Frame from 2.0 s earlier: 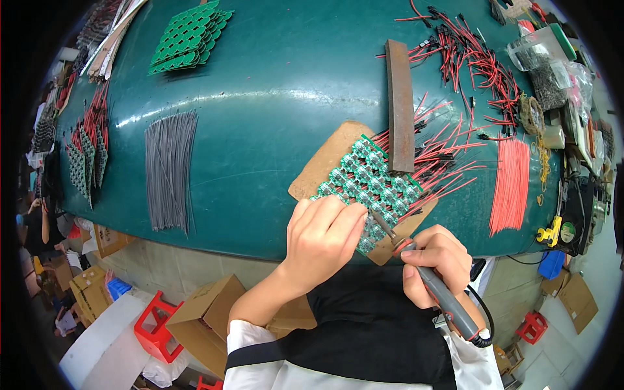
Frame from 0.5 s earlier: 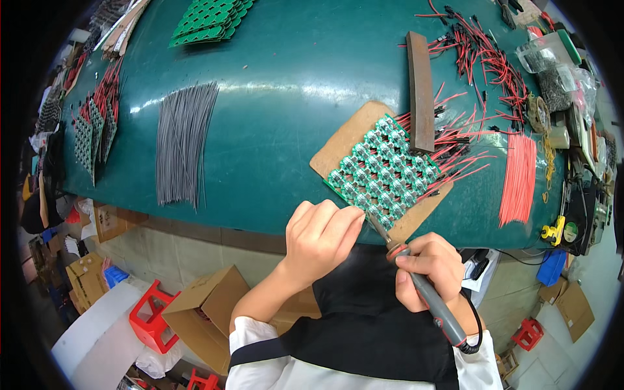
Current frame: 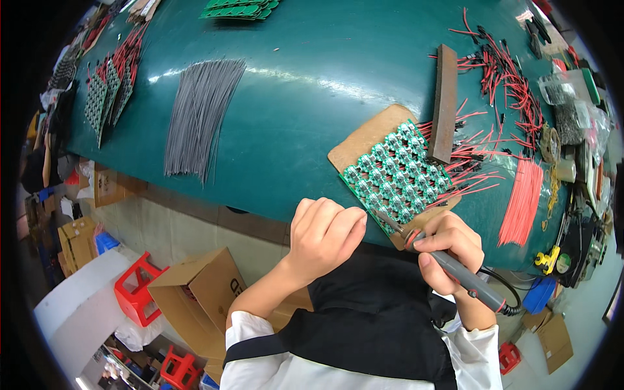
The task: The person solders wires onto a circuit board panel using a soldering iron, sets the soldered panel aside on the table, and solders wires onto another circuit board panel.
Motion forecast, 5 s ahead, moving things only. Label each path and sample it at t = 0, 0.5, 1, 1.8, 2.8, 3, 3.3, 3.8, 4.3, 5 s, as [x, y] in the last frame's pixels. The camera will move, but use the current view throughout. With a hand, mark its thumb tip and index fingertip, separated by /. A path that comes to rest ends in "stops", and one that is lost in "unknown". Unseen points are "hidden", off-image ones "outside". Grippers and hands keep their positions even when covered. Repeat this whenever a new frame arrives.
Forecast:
gray soldering iron: [447, 263] [451, 261] [465, 243] [476, 235] [546, 197] [549, 223] [548, 246] hidden hidden [477, 225]
thin solder wire: [369, 213] [367, 205] [379, 201] [394, 191] [283, 279] [199, 336] hidden [463, 229] hidden hidden
left hand: [358, 214]/[359, 215] [359, 215]/[358, 208] [370, 205]/[373, 202] [381, 195]/[384, 194] outside unknown
right hand: [421, 252]/[423, 243] [426, 249]/[425, 239] [437, 238]/[438, 228] [451, 230]/[452, 218] [549, 179]/[554, 175] [551, 207]/[560, 202] [549, 232]/[558, 224] [481, 208]/[491, 198] [466, 208]/[466, 206] [462, 208]/[472, 194]

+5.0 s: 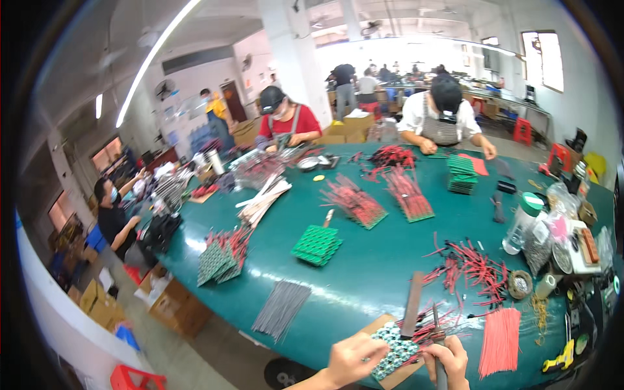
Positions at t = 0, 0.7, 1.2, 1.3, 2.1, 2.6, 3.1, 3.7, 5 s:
gray soldering iron: [440, 363] [445, 337] [438, 339] [450, 334] [444, 346] [439, 346] [442, 352] [438, 346] [434, 354]
left hand: [385, 346]/[383, 343] [377, 337]/[377, 332] [409, 353]/[409, 341] [372, 280]/[366, 260] [193, 89]/[170, 52] [192, 87]/[169, 58] [199, 89]/[181, 64] [129, 266]/[109, 244] [362, 355]/[364, 351]
right hand: [426, 356]/[430, 346] [436, 346]/[433, 336] [430, 346]/[428, 345] [438, 341]/[438, 342] [437, 353]/[433, 352] [431, 352]/[427, 350] [431, 355]/[430, 351] [427, 352]/[425, 351] [422, 360]/[425, 344]

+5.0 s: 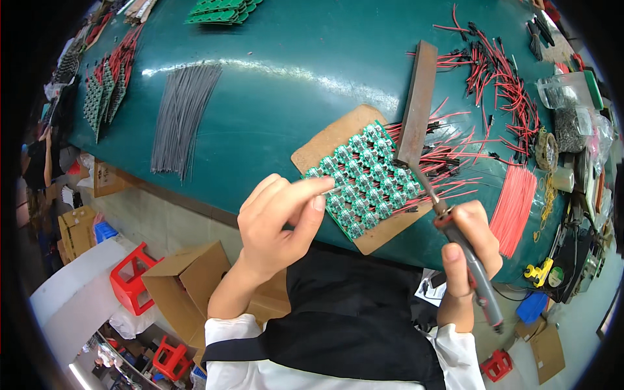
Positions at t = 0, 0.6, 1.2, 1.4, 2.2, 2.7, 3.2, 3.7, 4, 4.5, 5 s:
gray soldering iron: [460, 244] [460, 232] [475, 228] [472, 224] [447, 236] [444, 238] [427, 253] [425, 248] [410, 260] [406, 261] [428, 268]
thin solder wire: [330, 191] [367, 188] [377, 183] [386, 177] [381, 166] [367, 162] [366, 175] [352, 170] [353, 186] [347, 179] [324, 185]
left hand: [321, 199]/[324, 194] [355, 191]/[356, 186] [363, 186]/[364, 179] [369, 179]/[374, 176] [368, 166]/[371, 159] [364, 168]/[366, 160] [356, 178]/[358, 169] [348, 178]/[347, 168] [340, 189]/[344, 183] [338, 184]/[338, 176] [317, 192]/[314, 189]
right hand: [437, 246]/[448, 213] [434, 224]/[435, 211] [447, 222]/[449, 207] [444, 217]/[445, 203] [420, 216]/[430, 203] [417, 218]/[426, 206] [402, 229]/[409, 216] [405, 226]/[412, 212] [392, 239]/[399, 228] [390, 239]/[397, 229] [409, 253]/[418, 239]

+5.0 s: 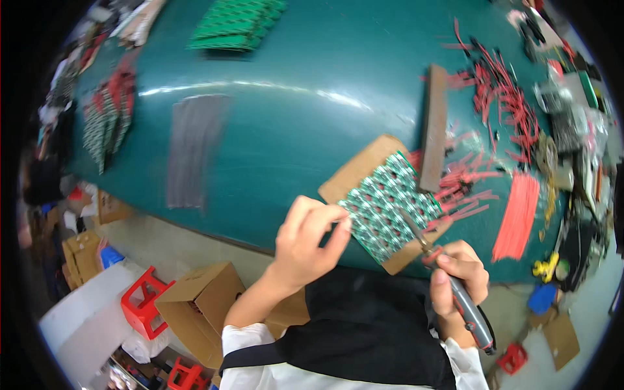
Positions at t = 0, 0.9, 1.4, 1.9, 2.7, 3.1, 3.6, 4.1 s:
gray soldering iron: [452, 283] [459, 270] [461, 263] [439, 287] [427, 291] [409, 301] [421, 293] [429, 270]
thin solder wire: [351, 214] [67, 272] [181, 260] [361, 225] [357, 224] [353, 233] [345, 231] [353, 227]
left hand: [345, 221]/[342, 219] [76, 277]/[78, 273] [330, 227]/[326, 228] [349, 225]/[350, 222] [348, 228]/[347, 224] [344, 235]/[343, 234] [339, 232]/[338, 230] [343, 230]/[342, 230]
right hand: [435, 271]/[443, 258] [469, 228]/[475, 214] [447, 254]/[456, 244] [415, 269]/[423, 263] [404, 275]/[413, 268] [387, 284]/[394, 276] [398, 279]/[404, 270] [401, 264]/[400, 256]

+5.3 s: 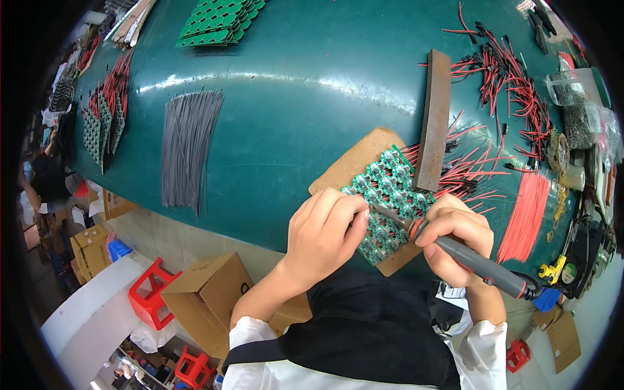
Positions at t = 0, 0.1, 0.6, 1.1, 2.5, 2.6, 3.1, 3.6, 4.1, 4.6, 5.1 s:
gray soldering iron: [453, 250] [452, 251] [465, 243] hidden [474, 239] [474, 242] [455, 254] [454, 254] [439, 266] [436, 279] [420, 278]
thin solder wire: [371, 206] [371, 206] hidden hidden [394, 181] [393, 181] [383, 174] [375, 171] [375, 184] [357, 197] [364, 193]
left hand: [361, 213]/[361, 208] [359, 213]/[360, 208] [374, 201]/[374, 198] [369, 173]/[360, 169] [383, 187]/[383, 183] [381, 184]/[380, 180] [376, 178]/[375, 172] [371, 176]/[369, 172] [365, 188]/[364, 184] [348, 196]/[348, 191] [352, 196]/[353, 191]
right hand: [428, 247]/[425, 240] [426, 250]/[422, 240] [437, 238]/[438, 229] [457, 203]/[451, 200] [445, 223]/[454, 211] [443, 226]/[452, 213] [431, 227]/[443, 223] [430, 225]/[442, 221] [417, 239]/[427, 235] [411, 250]/[423, 249] [395, 248]/[406, 247]

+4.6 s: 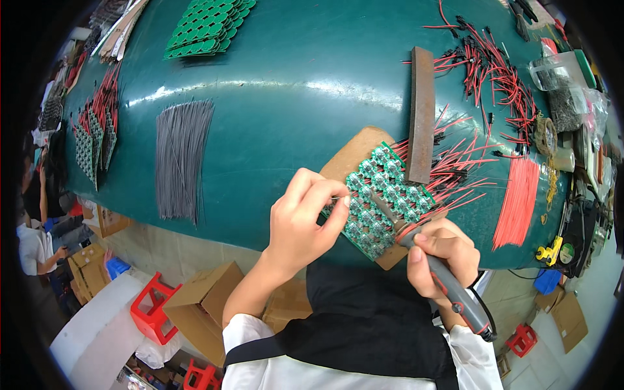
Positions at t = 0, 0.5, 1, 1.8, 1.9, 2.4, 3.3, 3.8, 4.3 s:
gray soldering iron: [435, 267] [419, 268] [548, 228] hidden hidden hidden [459, 218] [459, 158] hidden
thin solder wire: [351, 195] [358, 191] [286, 191] hidden hidden hidden hidden hidden hidden
left hand: [342, 194]/[342, 190] [347, 195]/[347, 190] [280, 194]/[279, 195] [334, 193]/[330, 189] [362, 210]/[357, 200] [386, 217]/[385, 215] [355, 218]/[354, 217] [303, 198]/[303, 194] [307, 197]/[307, 194]
right hand: [408, 242]/[420, 239] [393, 241]/[404, 239] [550, 194]/[555, 187] [344, 186]/[333, 166] [351, 180]/[340, 160] [368, 162]/[360, 141] [440, 205]/[445, 176] [470, 189]/[478, 155] [461, 173]/[469, 146]

